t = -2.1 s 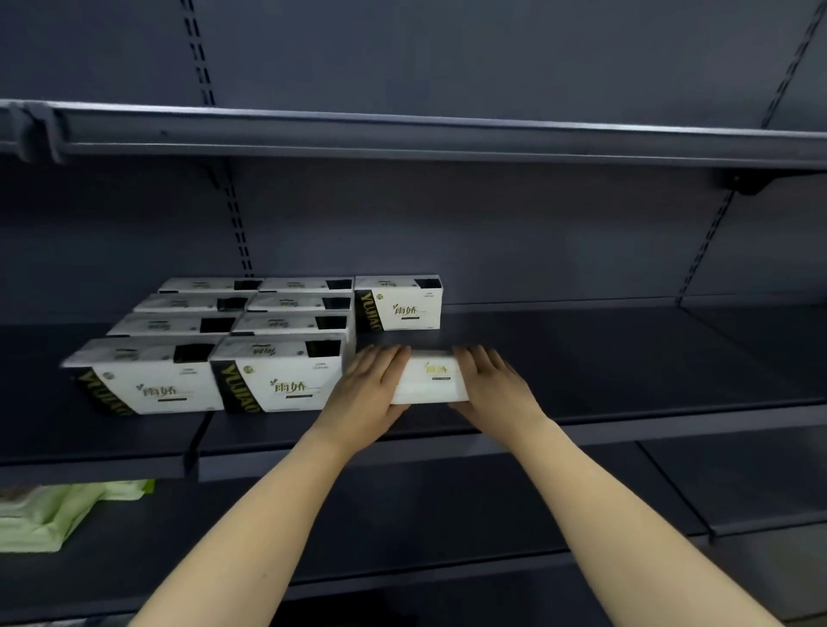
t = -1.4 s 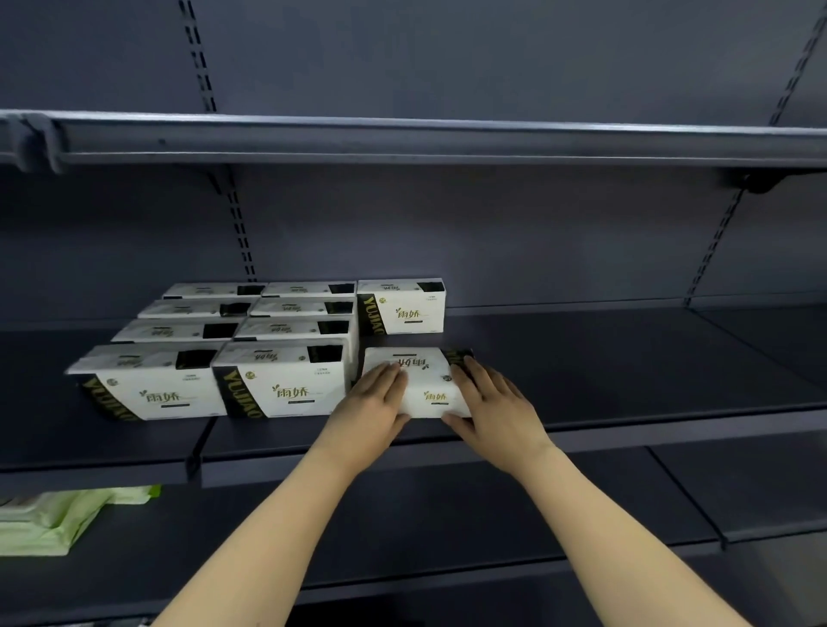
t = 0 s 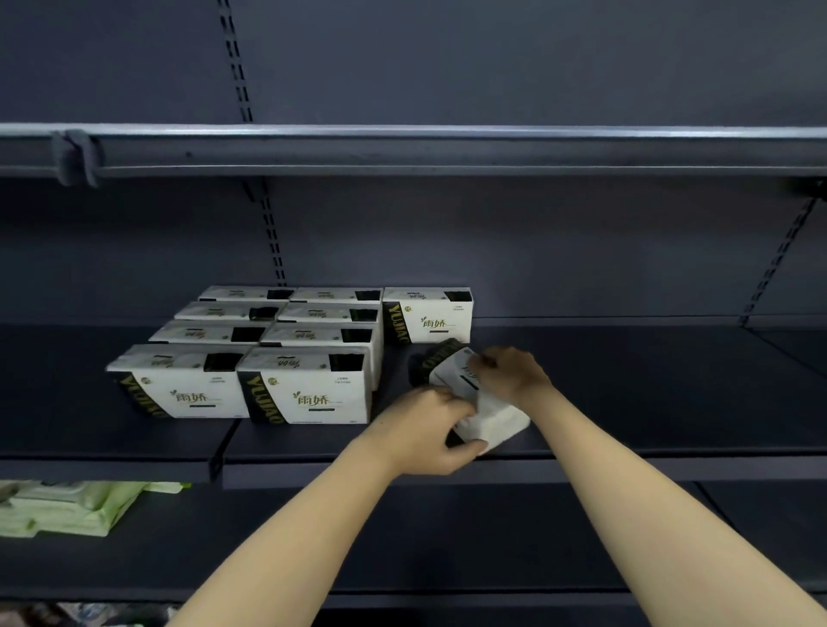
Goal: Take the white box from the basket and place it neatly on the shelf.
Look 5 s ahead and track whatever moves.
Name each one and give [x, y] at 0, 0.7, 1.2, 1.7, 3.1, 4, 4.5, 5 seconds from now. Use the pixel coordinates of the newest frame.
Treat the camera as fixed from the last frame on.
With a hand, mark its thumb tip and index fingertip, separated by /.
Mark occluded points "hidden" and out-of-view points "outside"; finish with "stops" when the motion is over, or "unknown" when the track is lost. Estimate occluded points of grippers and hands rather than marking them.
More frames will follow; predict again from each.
white tissue pack with black and gold label: [470, 394] [474, 393] [461, 377] [449, 362] [436, 328] [427, 357] stops
left hand: [486, 439]/[468, 418] [435, 391]/[478, 330] [448, 411]/[449, 332] [453, 394]/[445, 325] [429, 356]/[428, 297] outside outside outside
right hand: [472, 355]/[478, 365] [479, 389]/[487, 376] [482, 383]/[491, 352] [473, 378]/[478, 339] [468, 356]/[469, 318] outside outside outside

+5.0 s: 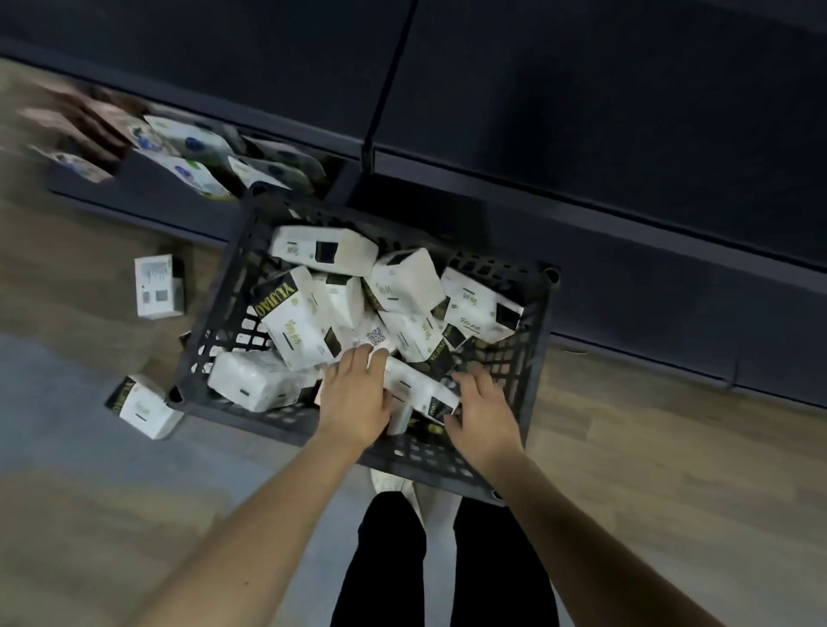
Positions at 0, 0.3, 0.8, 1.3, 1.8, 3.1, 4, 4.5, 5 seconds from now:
left hand: [389, 381]/[385, 340] [396, 392]/[385, 351] [404, 430]/[384, 370] [403, 416]/[395, 371] [410, 396]/[404, 352] [372, 410]/[382, 335] unknown
right hand: [450, 409]/[453, 369] [440, 416]/[448, 378] [442, 416]/[443, 382] [433, 417]/[436, 382] [442, 409]/[442, 376] [496, 436]/[479, 349] unknown

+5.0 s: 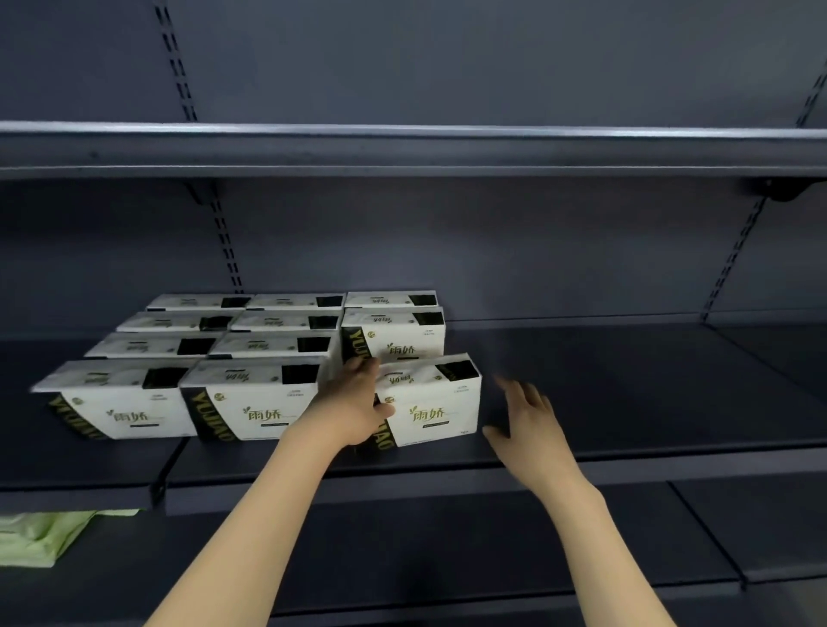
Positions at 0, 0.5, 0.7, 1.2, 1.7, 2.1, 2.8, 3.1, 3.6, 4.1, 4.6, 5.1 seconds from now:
white tissue pack with black and gold label: [421, 402] [416, 400] [410, 394] [397, 371] [395, 364] [399, 372] stops
left hand: [395, 399]/[378, 349] [392, 470]/[408, 381] [370, 457]/[402, 374] [369, 395]/[390, 353] [368, 389]/[389, 341] [404, 410]/[388, 352] outside outside outside outside outside outside
right hand: [487, 421]/[498, 367] [453, 426]/[448, 354] [450, 426]/[441, 358] [429, 411]/[423, 346] [427, 402]/[418, 338] [425, 399]/[429, 341] outside outside outside outside outside outside

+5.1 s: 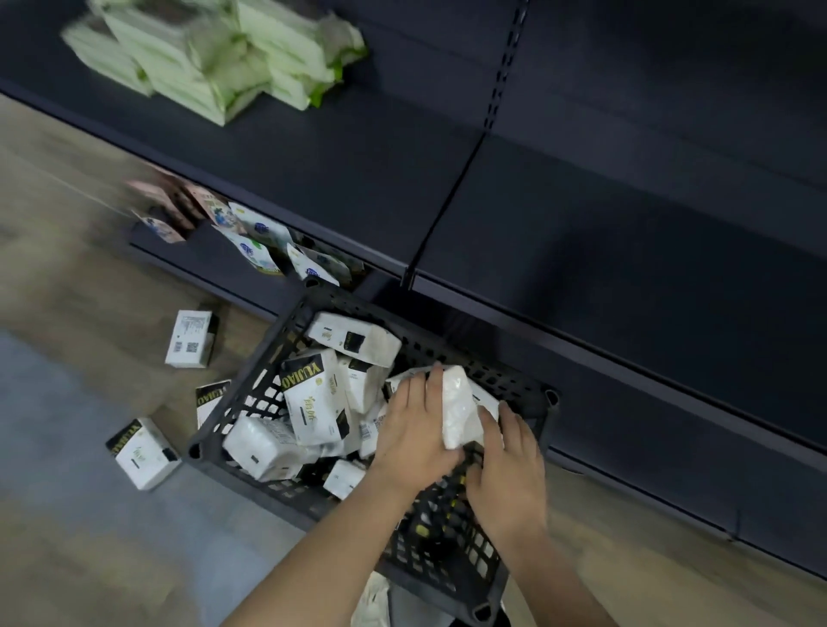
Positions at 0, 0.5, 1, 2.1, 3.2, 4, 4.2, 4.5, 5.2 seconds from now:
white tissue pack with black and gold label: [437, 403] [484, 445] hidden hidden hidden outside outside outside outside
left hand: [459, 454]/[438, 371] [505, 563]/[513, 418] unknown
right hand: [480, 468]/[484, 408] [576, 530]/[597, 433] outside unknown

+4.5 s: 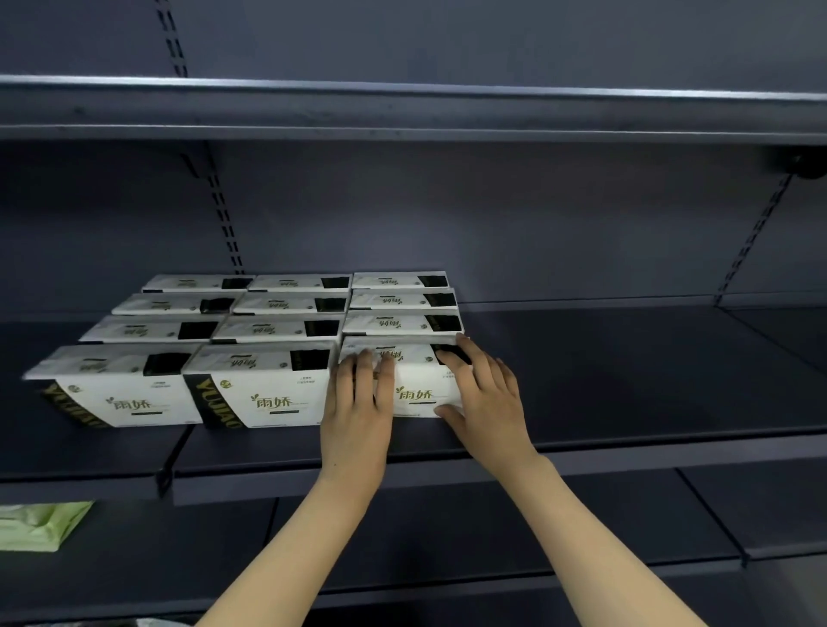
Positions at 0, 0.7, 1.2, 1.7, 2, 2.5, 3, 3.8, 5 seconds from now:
left hand: [364, 422]/[375, 357] [379, 449]/[375, 373] [319, 592]/[309, 530] outside outside outside outside outside outside
right hand: [439, 416]/[442, 355] [432, 429]/[447, 358] [379, 556]/[389, 483] outside outside outside outside outside outside

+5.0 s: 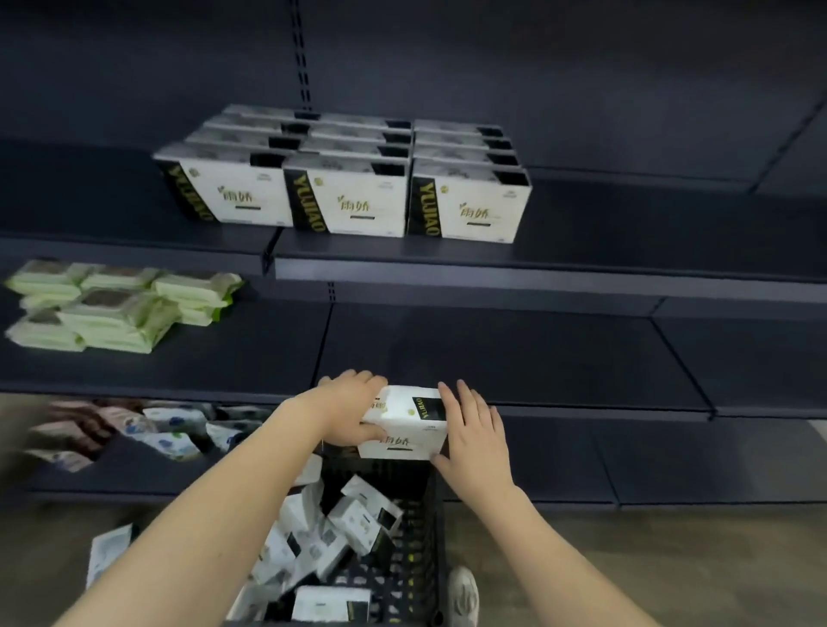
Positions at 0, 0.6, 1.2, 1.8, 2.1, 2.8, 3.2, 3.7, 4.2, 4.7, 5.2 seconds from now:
white tissue pack with black and gold label: [404, 423] [523, 345] [620, 249] [597, 215] [583, 202] [551, 167] [547, 159] stops
left hand: [391, 432]/[391, 378] [519, 353]/[520, 300] [627, 251]/[625, 202] [604, 205]/[612, 162] [586, 187]/[596, 147] [544, 164]/[555, 134] [539, 156]/[551, 127] [542, 166]/[553, 118] [605, 208]/[602, 158] [509, 325]/[500, 288] [363, 452]/[360, 421]
right hand: [432, 485]/[444, 397] [546, 393]/[573, 314] [637, 272]/[664, 218] [609, 243]/[630, 191] [594, 234]/[614, 181] [559, 205]/[575, 159] [553, 197]/[570, 156] [566, 166]/[580, 124] [609, 204]/[607, 189] [558, 293]/[554, 272] [446, 424]/[441, 391]

